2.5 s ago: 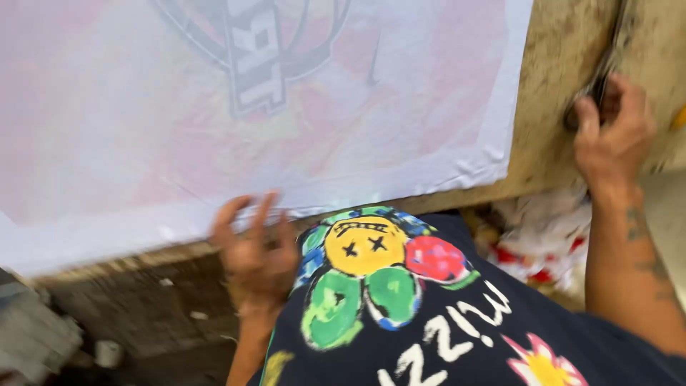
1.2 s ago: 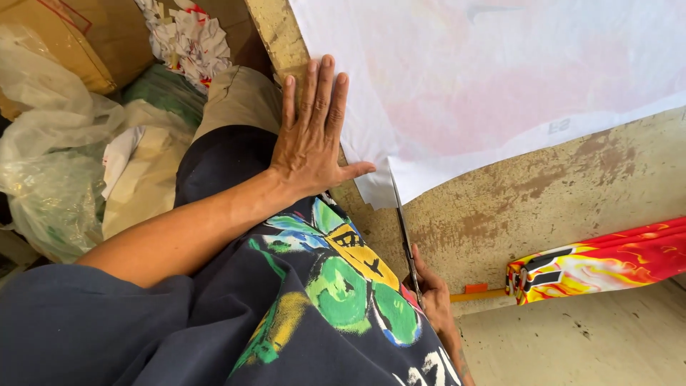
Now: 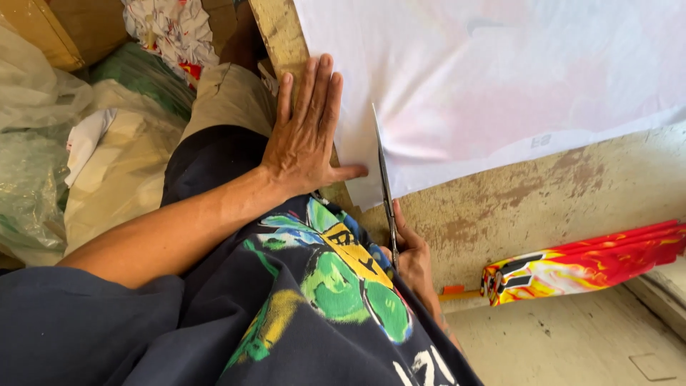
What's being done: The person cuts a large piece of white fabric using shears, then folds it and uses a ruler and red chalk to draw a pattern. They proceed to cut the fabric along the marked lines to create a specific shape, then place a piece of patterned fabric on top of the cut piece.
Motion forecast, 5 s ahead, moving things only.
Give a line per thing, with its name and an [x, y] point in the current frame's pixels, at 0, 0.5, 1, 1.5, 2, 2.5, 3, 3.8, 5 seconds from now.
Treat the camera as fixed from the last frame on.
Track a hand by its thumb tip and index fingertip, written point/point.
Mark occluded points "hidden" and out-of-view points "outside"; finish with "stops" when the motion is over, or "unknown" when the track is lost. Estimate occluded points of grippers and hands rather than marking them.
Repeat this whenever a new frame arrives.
metal shears: [387, 198] [384, 162] [373, 120] [362, 84] [352, 30] outside outside outside outside
left hand: [372, 175]/[338, 77] [373, 174]/[340, 79] [373, 157]/[342, 63] [349, 41]/outside [349, 37]/outside outside outside outside unknown
right hand: [373, 244]/[394, 204] [376, 218]/[388, 170] [355, 187]/[383, 135] [338, 146]/[370, 97] [326, 100]/[368, 40] [311, 34]/outside outside outside outside

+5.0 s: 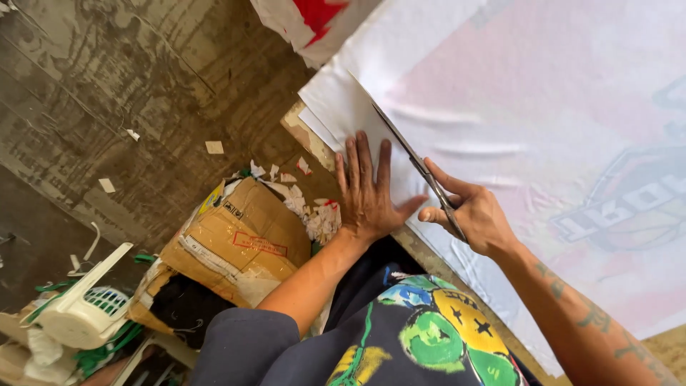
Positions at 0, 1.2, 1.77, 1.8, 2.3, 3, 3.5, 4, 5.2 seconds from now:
metal shears: [423, 172] [309, 125] [332, 175] [335, 169] [341, 131] [402, 73] outside outside outside
long white fabric strip: hidden [457, 280] [490, 309] [490, 309] hidden hidden hidden hidden hidden
left hand: [432, 199]/[386, 140] [319, 230]/[338, 182] [384, 75]/[446, 15] [383, 75]/[445, 15] [382, 78]/[438, 4] [373, 85]/outside [377, 75]/outside outside outside
right hand: [417, 217]/[428, 168] [339, 185]/[363, 147] [282, 215]/[318, 202] [283, 204]/[318, 193] [279, 166]/[325, 160] [315, 125]/[362, 130] [373, 68]/[406, 84] [415, 54]/[458, 46] outside

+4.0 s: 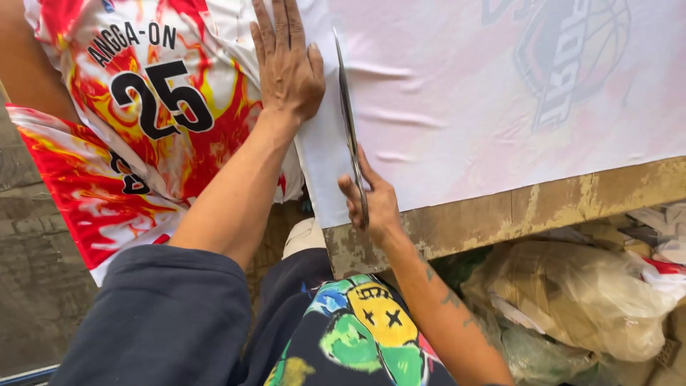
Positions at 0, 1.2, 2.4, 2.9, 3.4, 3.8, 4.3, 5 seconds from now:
large white printed fabric: [504, 91] [504, 91] [504, 91] [504, 91] [504, 91] [659, 66] [629, 141] [672, 130]
metal shears: [350, 134] [330, 20] [675, 116] outside outside stops
left hand: [312, 46]/outside [311, 53]/outside [305, 110]/[304, 84] unknown
right hand: [349, 184]/[360, 146] [319, 57]/[338, 43] [625, 178]/[649, 146] outside [685, 150]/outside [675, 148]/[676, 137] [679, 135]/[679, 128] outside

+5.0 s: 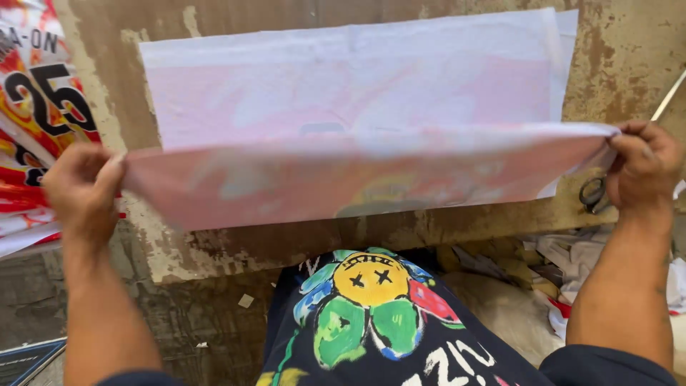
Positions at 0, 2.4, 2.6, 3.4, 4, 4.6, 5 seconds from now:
large white printed fabric: [359, 139] [379, 131] [375, 130] [351, 137] [318, 133] [368, 134] [372, 137]
left hand: [119, 158]/[117, 160] [166, 77]/[134, 53] [166, 82]/[146, 57] [162, 105]/[128, 89] [146, 128]/[87, 97] [481, 92]/[510, 89] [475, 104]/[499, 112]

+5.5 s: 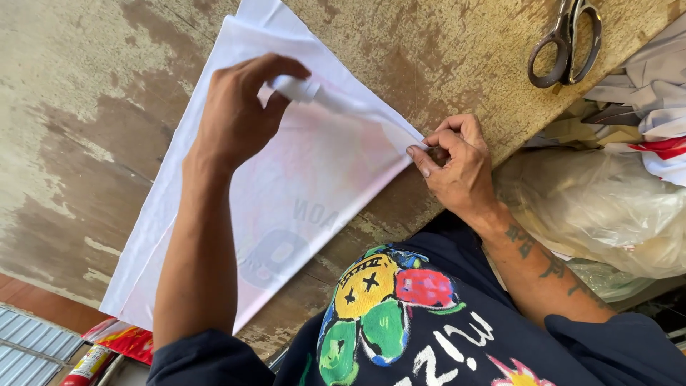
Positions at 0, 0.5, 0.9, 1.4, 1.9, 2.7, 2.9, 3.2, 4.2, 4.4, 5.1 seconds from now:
large white printed fabric: [273, 182] [277, 179] [231, 184] stops
yellow wooden ruler: outside outside outside outside outside outside outside outside [372, 137] [371, 135] [382, 134]
red tailor's chalk: outside outside outside outside outside outside outside outside outside outside [382, 93]
left hand: [278, 97]/[305, 77] [281, 54]/[285, 15] [162, 264]/[127, 264] [153, 268]/[101, 273] [204, 308]/[164, 316] [467, 142]/[426, 102] [452, 137]/[415, 98] [438, 142]/[395, 108] [382, 151]/[350, 112] [394, 144]/[352, 103] [401, 138]/[357, 96]
right hand: [412, 150]/[426, 152] [410, 153]/[426, 147] [284, 177]/[262, 119] [279, 132]/[245, 58] [332, 206]/[303, 156] outside outside outside outside outside [383, 78]/[387, 74]

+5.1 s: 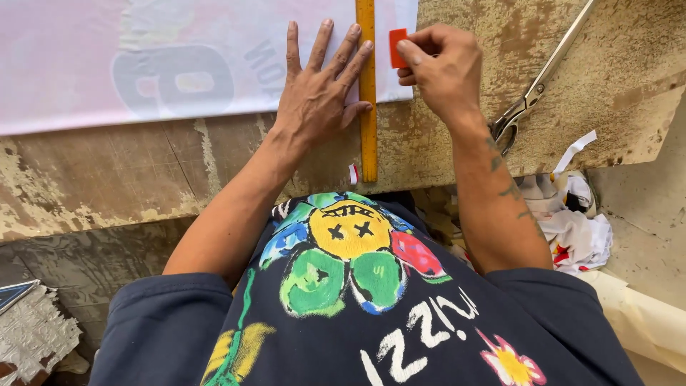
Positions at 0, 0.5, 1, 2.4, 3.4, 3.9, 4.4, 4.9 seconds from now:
yellow wooden ruler: [368, 86] [365, 81] [367, 76] [371, 39] [359, 52] [374, 61] [385, 64] [363, 72]
red tailor's chalk: [399, 48] [381, 24] [464, 121] [488, 2] [354, 24] [560, 54] hidden hidden
left hand: [373, 105]/[372, 43] [372, 103]/[371, 42] [365, 152]/[380, 138] [394, 106]/[388, 57] [399, 113]/[381, 66] [407, 129]/[399, 68] [406, 142]/[397, 102] [402, 157]/[398, 108]
right hand: [403, 44]/[406, 46] [383, 19]/[389, 29] [458, 125]/[462, 124] [489, 24]/[489, 27] [363, 31]/[359, 30] [563, 63]/[557, 53] [468, 94]/[488, 68] [431, 86]/[442, 58]

